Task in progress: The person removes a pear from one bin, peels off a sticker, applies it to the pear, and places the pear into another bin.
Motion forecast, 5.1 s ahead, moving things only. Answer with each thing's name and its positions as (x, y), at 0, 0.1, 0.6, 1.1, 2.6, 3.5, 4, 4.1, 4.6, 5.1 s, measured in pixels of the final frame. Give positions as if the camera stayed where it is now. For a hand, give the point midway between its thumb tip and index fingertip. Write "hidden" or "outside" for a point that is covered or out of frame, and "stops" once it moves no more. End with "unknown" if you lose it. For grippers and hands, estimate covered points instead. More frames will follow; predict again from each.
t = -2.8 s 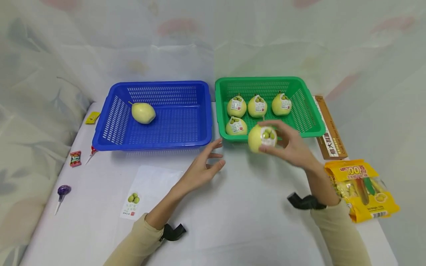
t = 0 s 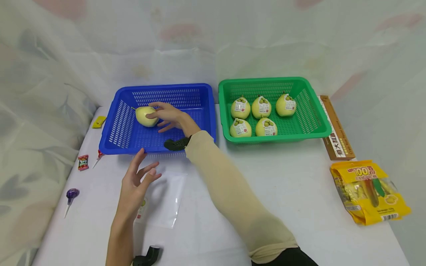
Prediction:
yellow pear with long stem: (146, 116) (145, 116) (145, 116) (145, 116) (146, 121) (200, 109) (237, 173) (236, 180) (233, 192) (232, 199)
left hand: (144, 159) (144, 159) (144, 160) (145, 160) (145, 160) (146, 161) (163, 166) (180, 173) (220, 194) (220, 197)
right hand: (142, 109) (140, 109) (136, 110) (139, 111) (138, 119) (188, 107) (226, 173) (227, 179) (228, 194) (231, 199)

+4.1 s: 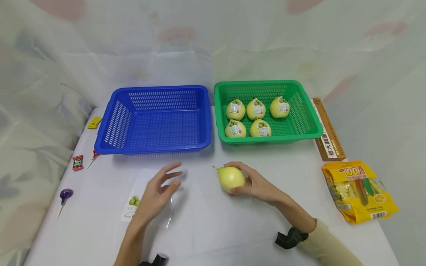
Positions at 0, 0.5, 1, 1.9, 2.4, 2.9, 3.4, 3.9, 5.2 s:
yellow pear with long stem: (231, 180) (228, 192) (227, 199) (224, 184) stops
white pear-print sticker: (131, 208) (131, 208) (131, 208) (131, 208) (131, 208) (131, 208) (131, 209) (134, 224) (227, 187)
left hand: (176, 173) (215, 193) (215, 196) (211, 191) (183, 192) (120, 199) (117, 197) (121, 199) (215, 184)
right hand: (221, 179) (223, 193) (226, 198) (221, 185) (206, 183) (133, 198) (128, 205) (129, 214) (223, 178)

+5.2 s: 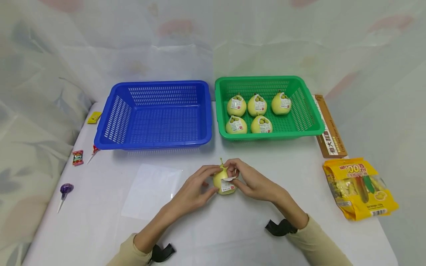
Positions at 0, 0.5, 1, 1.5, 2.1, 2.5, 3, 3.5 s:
yellow pear with long stem: (224, 181) (225, 181) (225, 181) (225, 180) (225, 181) (226, 181) (228, 183) (274, 127)
white pear-print sticker: (228, 184) (229, 186) (227, 181) (227, 180) (228, 182) (229, 183) (231, 185) (278, 127)
left hand: (216, 181) (222, 179) (221, 177) (221, 177) (218, 180) (218, 179) (220, 178) (220, 152)
right hand: (223, 175) (223, 177) (223, 166) (225, 168) (219, 182) (219, 178) (222, 187) (269, 130)

